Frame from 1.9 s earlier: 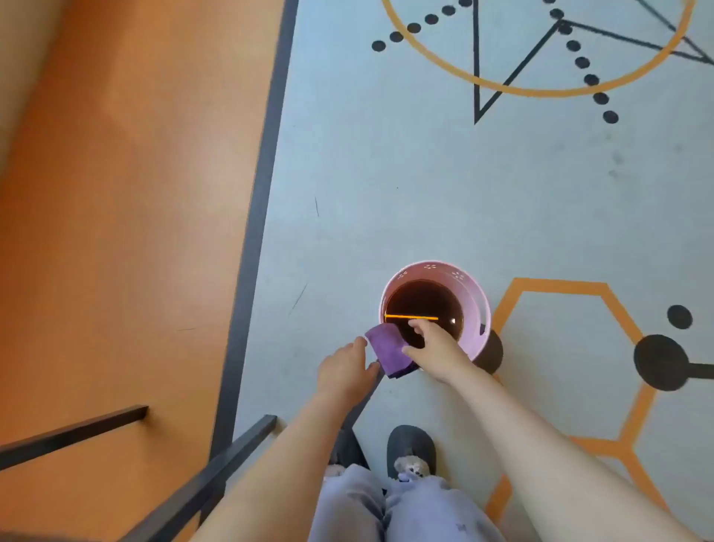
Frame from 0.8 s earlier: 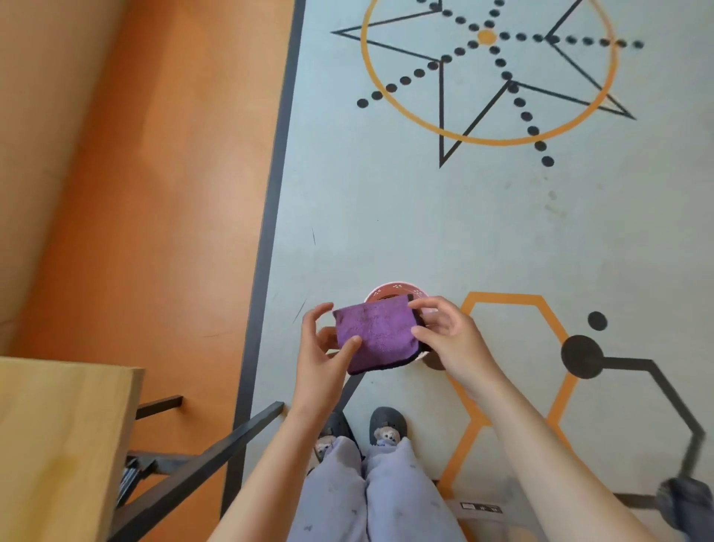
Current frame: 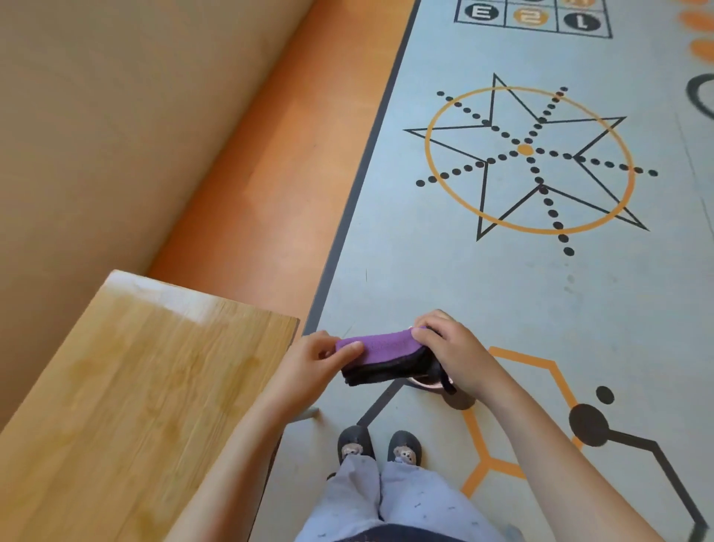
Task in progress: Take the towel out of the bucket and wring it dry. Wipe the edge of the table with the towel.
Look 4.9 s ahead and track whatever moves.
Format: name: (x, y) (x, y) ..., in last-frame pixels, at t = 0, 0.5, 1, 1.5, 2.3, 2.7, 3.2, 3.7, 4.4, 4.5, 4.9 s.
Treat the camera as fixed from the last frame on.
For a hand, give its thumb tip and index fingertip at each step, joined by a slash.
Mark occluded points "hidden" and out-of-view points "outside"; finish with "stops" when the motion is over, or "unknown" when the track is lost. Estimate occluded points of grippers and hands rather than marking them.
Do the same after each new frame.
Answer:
purple and black towel: (384, 355) (332, 357) (290, 374) outside outside hidden outside outside outside outside outside
left hand: (360, 341)/(349, 371) (325, 357)/(312, 357) (315, 383)/(289, 364) outside outside unknown
right hand: (409, 330)/(418, 350) (342, 353)/(359, 346) (317, 392)/(289, 373) (159, 524)/(148, 509) outside outside outside outside outside outside outside

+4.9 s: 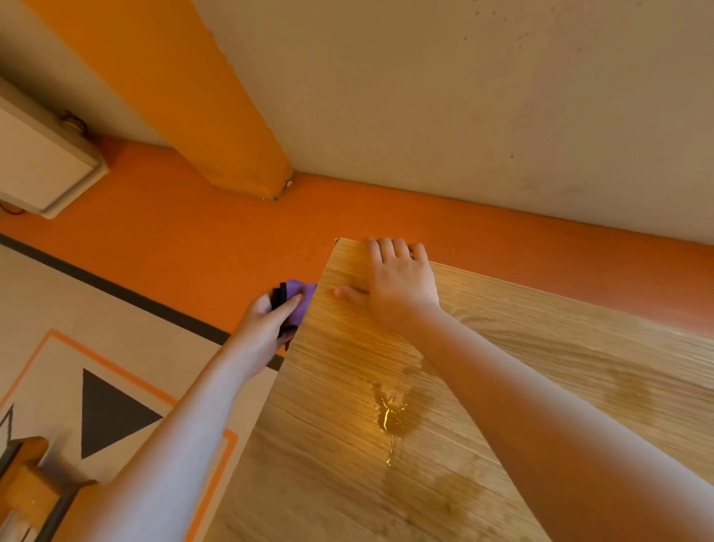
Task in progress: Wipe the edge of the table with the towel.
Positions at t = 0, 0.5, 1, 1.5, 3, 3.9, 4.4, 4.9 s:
purple and black towel: (295, 302) (292, 311) (278, 340) (261, 378) (206, 500) outside outside outside
left hand: (299, 295)/(312, 287) (296, 308)/(303, 297) (282, 338)/(288, 326) (267, 374)/(273, 360) (213, 497)/(220, 480) outside outside outside
right hand: (334, 283)/(368, 232) (330, 301)/(368, 233) (331, 298)/(369, 233) (333, 299)/(371, 235) (249, 483)/(269, 414) outside/(242, 519) stops

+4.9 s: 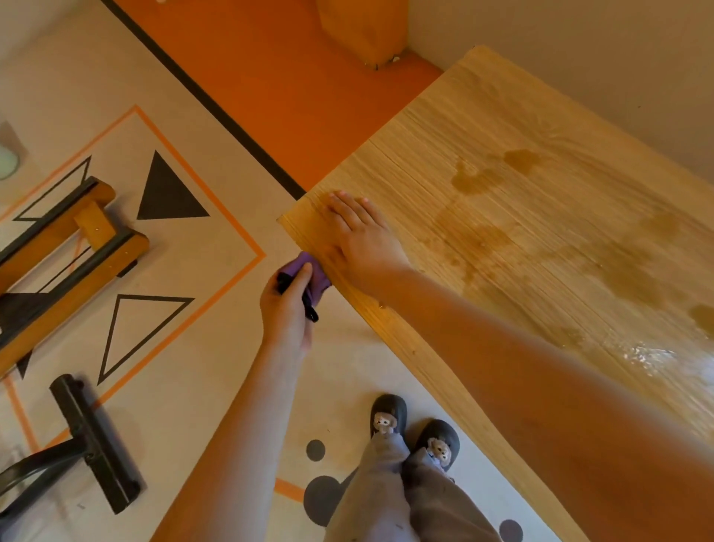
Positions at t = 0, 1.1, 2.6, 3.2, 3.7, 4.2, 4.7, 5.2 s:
purple and black towel: (306, 279) (406, 396) (497, 500) (500, 508) outside outside outside outside
left hand: (308, 267)/(307, 257) (410, 382)/(417, 386) (505, 495)/(496, 480) (473, 458)/(458, 395) (442, 435)/(447, 362) (448, 443)/(449, 363) outside/(625, 523) outside
right hand: (328, 240)/(327, 200) (444, 283)/(421, 254) outside (513, 510)/(513, 497) outside outside outside outside

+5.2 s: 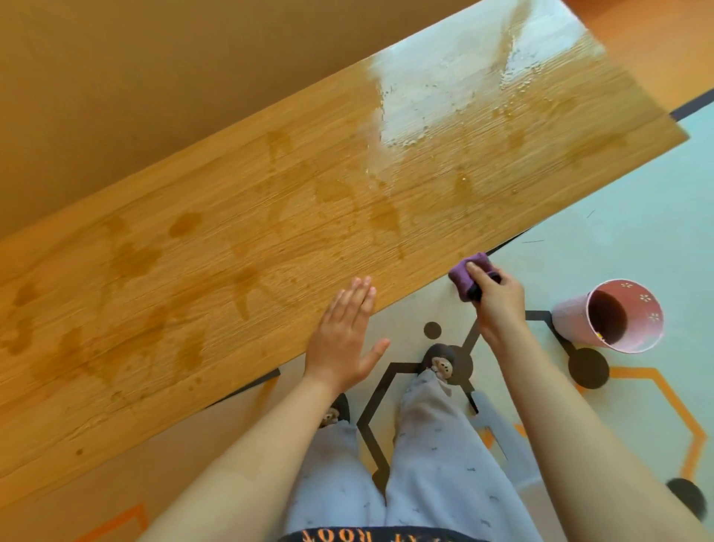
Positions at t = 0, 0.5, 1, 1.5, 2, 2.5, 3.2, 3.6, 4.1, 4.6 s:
purple and black towel: (472, 276) (495, 264) (510, 256) (515, 255) (575, 220) (620, 195) (573, 222) (594, 211) (635, 191) (709, 114)
left hand: (386, 337)/(368, 289) (387, 333)/(366, 287) (397, 327)/(368, 292) (460, 266)/(440, 238) (461, 266)/(439, 238) (465, 260)/(438, 235) (478, 253)/(446, 222) (581, 187)/(548, 167) (583, 184)/(544, 177) (643, 87)/(601, 63)
right hand: (464, 268)/(469, 262) (490, 253)/(489, 250) (505, 250)/(505, 244) (513, 253)/(513, 248) (569, 219)/(566, 211) (613, 195)/(613, 187) (569, 221)/(564, 214) (591, 207)/(586, 203) (633, 187)/(625, 185) (703, 114)/(694, 110)

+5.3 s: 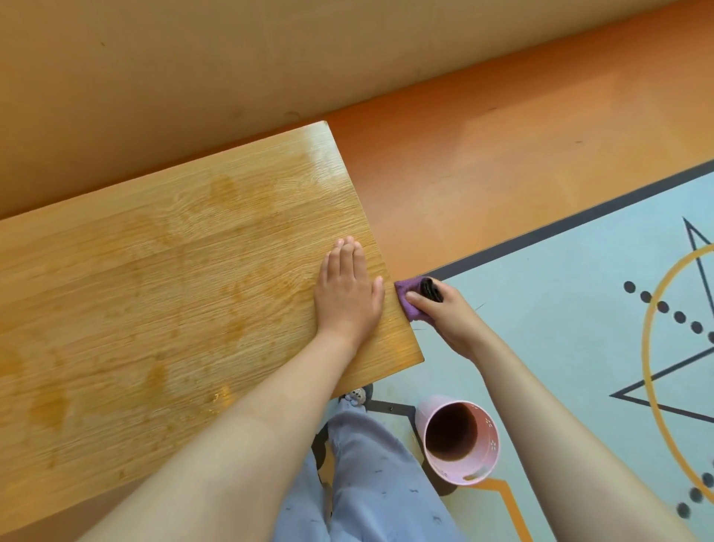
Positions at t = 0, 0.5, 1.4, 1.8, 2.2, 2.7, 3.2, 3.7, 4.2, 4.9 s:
purple and black towel: (416, 297) (401, 264) (386, 228) (352, 151) (356, 161) (337, 102) (222, 115) (260, 113) (315, 109) (302, 112)
left hand: (377, 276)/(352, 245) (376, 277)/(351, 254) (332, 195)/(309, 163) (327, 167)/(293, 131) (328, 166)/(294, 127) (310, 133)/(302, 106) (241, 121)/(219, 99) (255, 98)/(265, 99) (322, 116)/(322, 110) (315, 113)/(313, 113)
right hand: (407, 298)/(401, 294) (390, 263)/(382, 258) (377, 228)/(371, 225) (344, 152)/(336, 146) (348, 160)/(341, 157) (328, 105)/(338, 89) (244, 155)/(232, 115) (315, 155)/(332, 140) stops

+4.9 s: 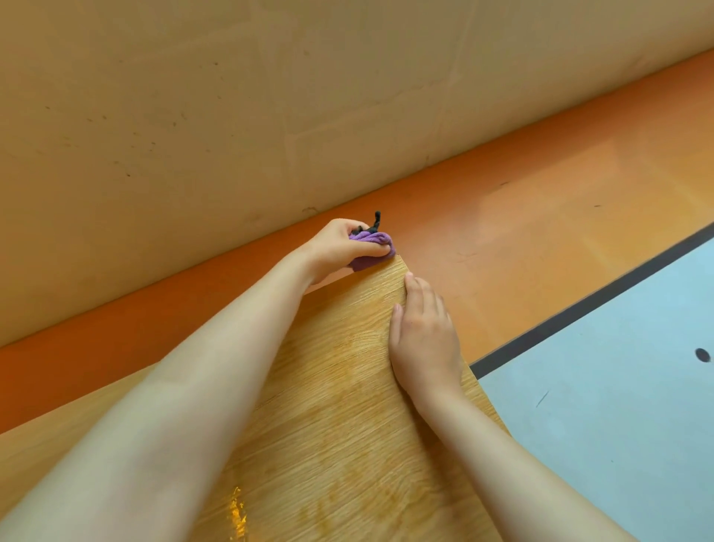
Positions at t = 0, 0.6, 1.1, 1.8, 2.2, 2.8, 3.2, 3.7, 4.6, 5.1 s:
purple and black towel: (371, 249) (369, 249) (326, 267) (286, 285) (169, 339) (127, 363) outside (39, 398) outside outside
left hand: (389, 250)/(384, 248) (388, 251)/(379, 251) (344, 272)/(337, 271) (301, 291)/(298, 290) (186, 346)/(193, 340) (144, 370)/(152, 365) outside/(9, 429) (50, 408)/(65, 403) outside outside
right hand: (399, 305)/(411, 277) (399, 304)/(411, 277) (381, 308)/(412, 277) (382, 308)/(413, 276) (379, 309)/(412, 278) (110, 446)/(133, 404) (23, 472)/(54, 423) (19, 469)/(65, 418) (12, 471)/(66, 418) (31, 464)/(59, 417)

